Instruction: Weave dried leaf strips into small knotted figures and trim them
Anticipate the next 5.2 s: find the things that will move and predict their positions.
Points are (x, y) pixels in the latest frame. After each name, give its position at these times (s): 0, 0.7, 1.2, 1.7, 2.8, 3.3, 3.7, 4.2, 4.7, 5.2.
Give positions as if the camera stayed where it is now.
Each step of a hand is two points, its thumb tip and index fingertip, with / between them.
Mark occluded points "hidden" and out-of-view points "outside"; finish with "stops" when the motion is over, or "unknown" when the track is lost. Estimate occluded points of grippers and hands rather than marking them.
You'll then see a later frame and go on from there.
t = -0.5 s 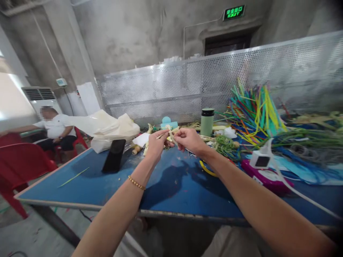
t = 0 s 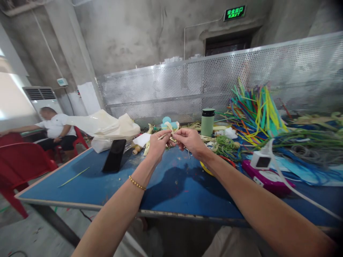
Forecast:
right hand: (172, 135)/(175, 138) (171, 136)/(175, 139) (171, 136)/(173, 140) (171, 136)/(173, 140) (174, 129)/(179, 133) (175, 128)/(181, 133) (175, 128)/(181, 133) (175, 127)/(182, 132) (177, 125)/(181, 131) (176, 129)/(179, 132)

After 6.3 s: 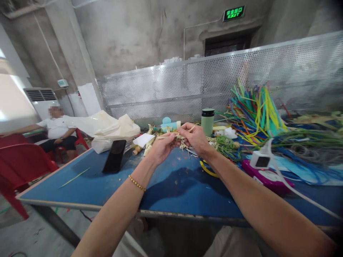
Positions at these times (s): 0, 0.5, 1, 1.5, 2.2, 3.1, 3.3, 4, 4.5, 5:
left hand: (178, 135)/(179, 137) (177, 134)/(173, 135) (176, 135)/(171, 138) (175, 136)/(172, 138) (176, 136)/(172, 138) (176, 135)/(174, 137) (176, 135)/(175, 138) (173, 131)/(176, 136) (175, 133)/(174, 135) (175, 134)/(173, 137)

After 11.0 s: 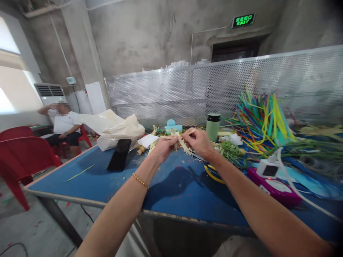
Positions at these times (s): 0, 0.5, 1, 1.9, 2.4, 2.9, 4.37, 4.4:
left hand: (182, 138)/(180, 142) (184, 140)/(180, 143) (186, 144)/(183, 146) (185, 143)/(178, 150) (185, 144)/(181, 149) (184, 142)/(179, 146) stops
right hand: (181, 134)/(185, 139) (180, 135)/(184, 141) (182, 137)/(186, 142) (180, 140)/(186, 144) (180, 139)/(185, 143) (181, 139)/(184, 142) (178, 143)/(184, 148) (178, 143)/(184, 148)

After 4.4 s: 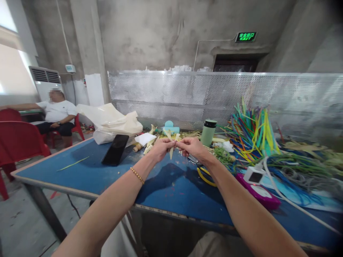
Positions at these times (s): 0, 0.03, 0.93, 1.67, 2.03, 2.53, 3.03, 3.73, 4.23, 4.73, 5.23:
pale dried leaf strip weaving: (174, 142) (174, 142) (174, 143) (177, 143) (177, 144) (177, 144) (178, 142) (180, 147) (181, 145) (179, 146) (175, 142)
left hand: (179, 142)/(175, 145) (179, 142)/(174, 145) (179, 142)/(174, 145) (181, 144)/(180, 148) (182, 146)/(180, 149) (183, 146)/(181, 150) (180, 145)/(180, 147) (181, 152)/(182, 152) (183, 150)/(181, 151) (181, 149)/(180, 151) (175, 142)/(174, 144)
right hand: (176, 143)/(181, 149) (175, 144)/(181, 149) (176, 144)/(179, 147) (179, 139)/(184, 145) (178, 140)/(183, 146) (178, 141)/(182, 146) (180, 135)/(185, 143) (180, 138)/(181, 142) (180, 137)/(184, 143) (180, 137)/(183, 142) (178, 139)/(177, 140)

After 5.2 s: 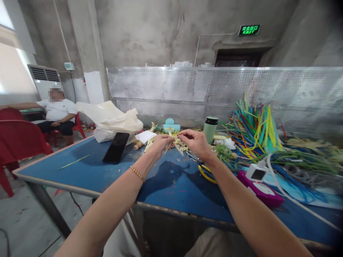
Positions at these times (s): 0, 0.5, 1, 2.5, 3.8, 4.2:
left hand: (175, 140)/(175, 141) (176, 139)/(176, 139) (175, 138)/(175, 138) (178, 136)/(175, 136) (183, 143)/(179, 148) (174, 134)/(171, 136)
right hand: (179, 136)/(178, 138) (180, 136)/(176, 137) (179, 138)/(174, 138) (178, 138)/(177, 141) (178, 136)/(185, 142) (183, 134)/(180, 133)

